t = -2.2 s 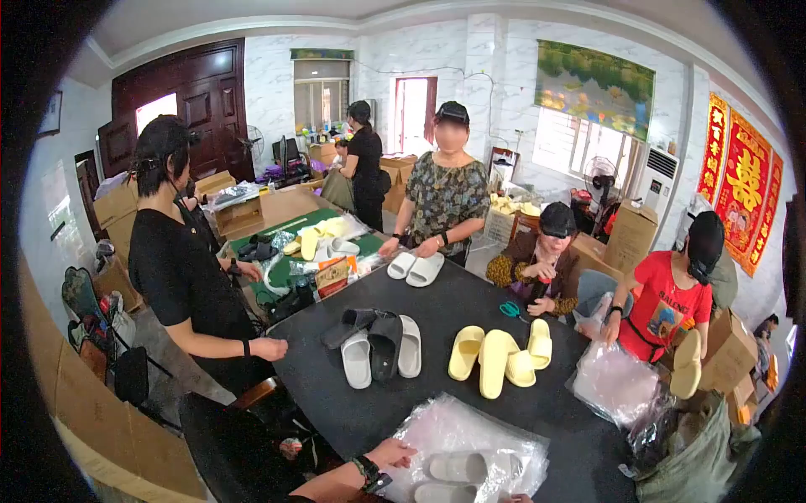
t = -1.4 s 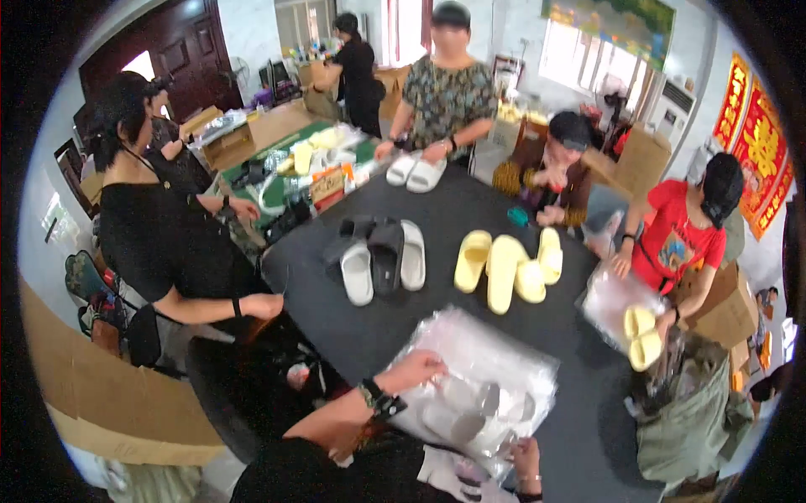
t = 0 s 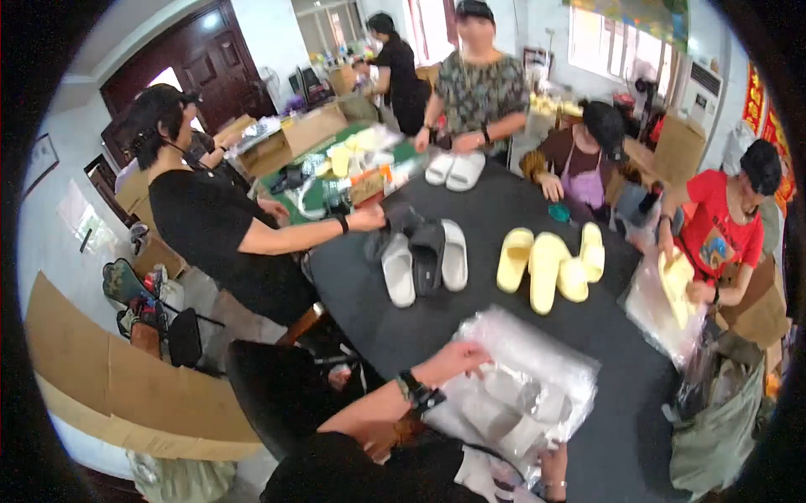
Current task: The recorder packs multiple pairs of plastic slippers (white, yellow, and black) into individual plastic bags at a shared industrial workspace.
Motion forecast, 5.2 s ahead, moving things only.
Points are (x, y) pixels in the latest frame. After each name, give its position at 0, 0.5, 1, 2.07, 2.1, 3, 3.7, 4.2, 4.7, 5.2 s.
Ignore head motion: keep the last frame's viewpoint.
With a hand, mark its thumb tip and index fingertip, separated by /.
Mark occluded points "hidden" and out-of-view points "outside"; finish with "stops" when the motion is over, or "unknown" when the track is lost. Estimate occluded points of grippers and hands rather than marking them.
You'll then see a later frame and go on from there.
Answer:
pair of white slippers: (506, 405) (506, 405) (506, 405) (506, 405) (506, 405) (506, 405) (519, 413) (519, 411) (493, 383) (415, 336)
left hand: (484, 359)/(489, 363) (465, 361)/(466, 367) (479, 332)/(487, 340) (459, 385)/(491, 357) (458, 383)/(490, 357) (474, 390)/(503, 385) (506, 411)/(520, 402) (513, 412)/(516, 407) (473, 383)/(478, 379) (410, 340)/(413, 332)
right hand: (539, 452)/(551, 440) (531, 455)/(550, 440) (560, 420)/(575, 417) (531, 457)/(566, 406) (531, 456)/(566, 406) unknown

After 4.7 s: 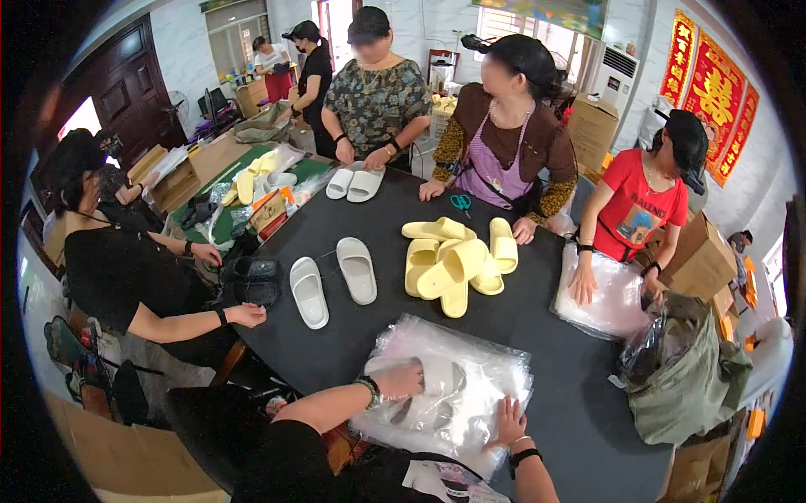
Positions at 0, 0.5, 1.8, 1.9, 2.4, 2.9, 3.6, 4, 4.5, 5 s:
pair of white slippers: (426, 392) (344, 362) (429, 406) (430, 409) (427, 409) (419, 407) (295, 285) (271, 254) stops
left hand: (406, 396)/(410, 391) (333, 365)/(334, 357) (424, 411)/(429, 404) (425, 413)/(430, 405) (428, 413)/(433, 405) (418, 407)/(422, 403) (322, 282)/(323, 265) (380, 385)/(383, 361) unknown
right hand: (484, 452)/(504, 400) (484, 451)/(502, 398) (460, 464)/(492, 417) unknown

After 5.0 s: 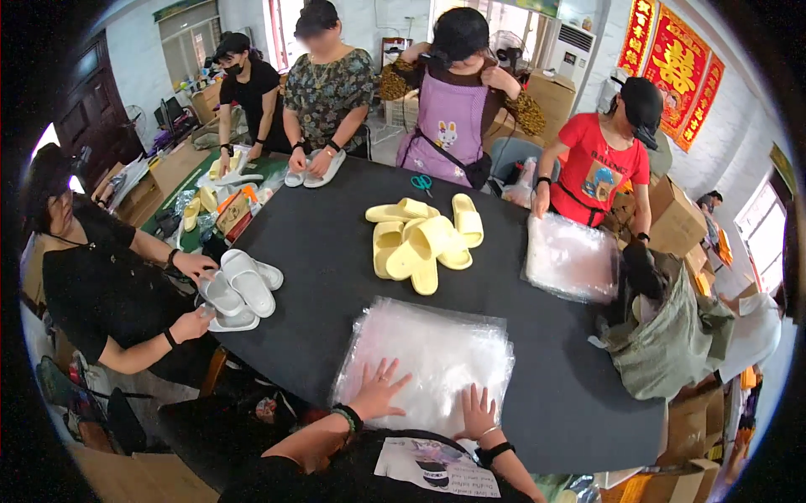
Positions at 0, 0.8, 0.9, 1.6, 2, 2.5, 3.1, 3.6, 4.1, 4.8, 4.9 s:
left hand: (405, 412)/(410, 374) (403, 416)/(411, 379) (403, 415)/(410, 379) (361, 366)/(333, 349) (370, 371)/(342, 354) (373, 369)/(348, 361) (376, 371)/(357, 365) (379, 368)/(378, 368) (387, 374)/(381, 359) (388, 374)/(379, 374) (387, 375)/(373, 376)

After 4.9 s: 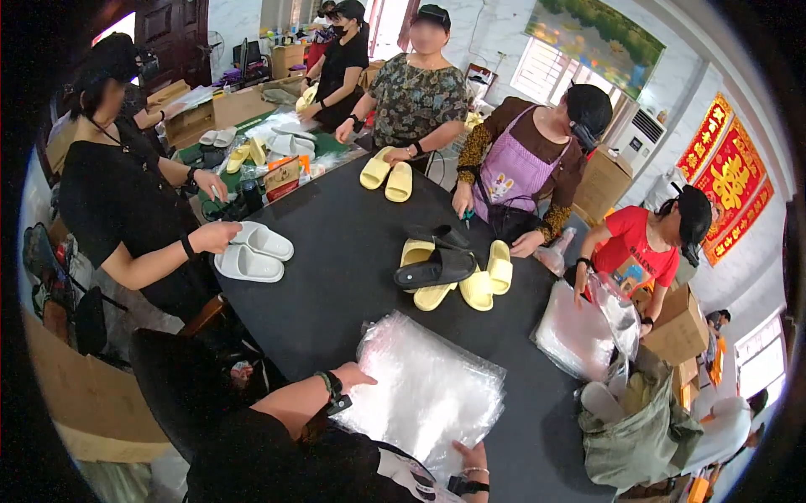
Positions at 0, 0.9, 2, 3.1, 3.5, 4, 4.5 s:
stack of clear plastic bags: (424, 394) (446, 380) (428, 388) (442, 384) stops
left hand: (377, 384)/(361, 379) (395, 364)/(391, 363) (385, 375)/(375, 371) outside outside outside outside
right hand: (453, 443)/(468, 431) (474, 430)/(488, 418) (459, 437)/(483, 429) outside outside outside outside

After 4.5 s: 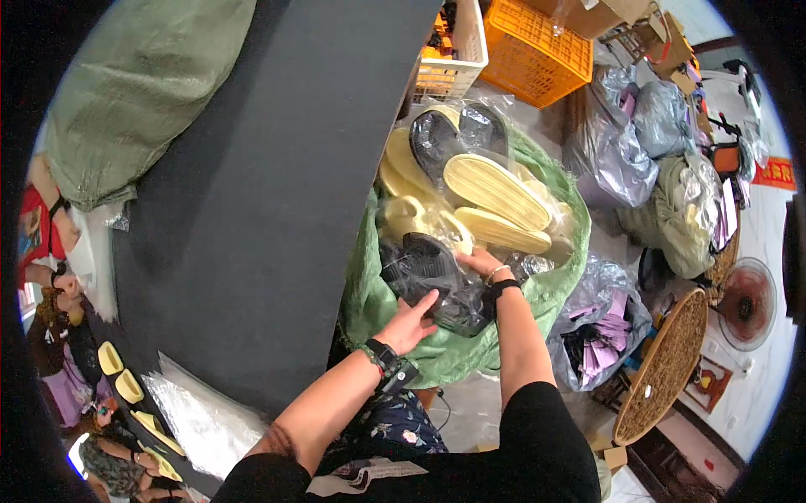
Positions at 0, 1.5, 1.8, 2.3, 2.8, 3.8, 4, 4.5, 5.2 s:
bunch of bagged slippers, mostly black: (435, 274) (145, 292) (169, 287) (176, 272) stops
bunch of bagged yellow and black slippers: (466, 176) (466, 176) (466, 176) (466, 176) (444, 189) (438, 211) (432, 221) (434, 230) (480, 242)
left hand: (436, 295)/(429, 292) (205, 412)/(128, 393) (215, 364)/(158, 345) (418, 373)/(430, 345) (410, 271)/(410, 269) (413, 271)/(409, 267) (419, 278)/(413, 277) (414, 283)/(402, 280) (449, 330)/(456, 327)
right hand: (452, 256)/(459, 255) (198, 304)/(191, 303) (309, 312)/(304, 300) (495, 200)/(525, 150) (426, 300)/(422, 269) (434, 236)/(440, 230) (428, 283)/(434, 281) (428, 289)/(432, 287) (440, 363)/(448, 361)

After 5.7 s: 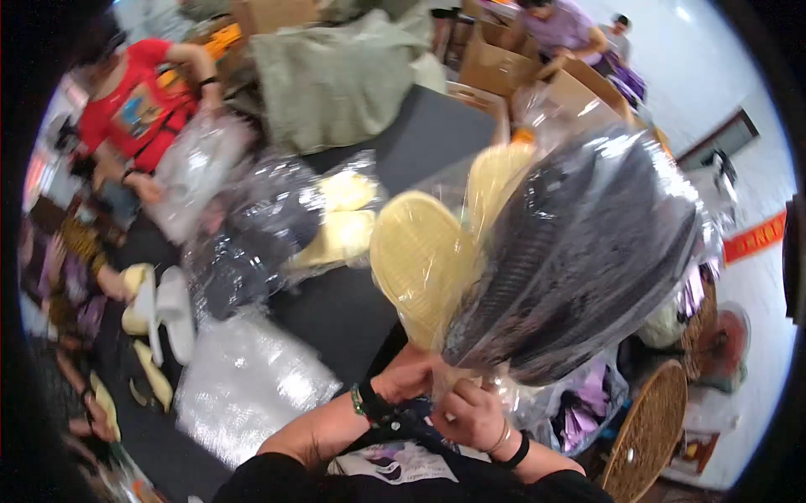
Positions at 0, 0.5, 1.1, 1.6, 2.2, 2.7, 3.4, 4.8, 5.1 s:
bunch of bagged yellow and black slippers: (529, 258) (255, 192) (287, 212) (292, 222) (318, 236) stops
bunch of bagged yellow slippers: hidden (486, 276) (486, 276) (486, 276) (486, 276) (474, 283) (467, 311) (456, 311) (436, 315)
left hand: (448, 357)/(459, 335) (225, 269)/(228, 257) (221, 237)/(197, 253) (261, 260)/(216, 244) (457, 311)/(464, 298) (456, 326)/(460, 319) (461, 332)/(469, 295) (447, 321)/(442, 326) (431, 323)/(427, 331)
right hand: (442, 410)/(452, 413) (243, 260)/(251, 256) (314, 259)/(301, 259) (387, 232)/(401, 209) (508, 280)/(524, 272) (503, 261)/(528, 256) (472, 342)/(476, 335) (492, 285)/(491, 291) (467, 294)/(460, 315)

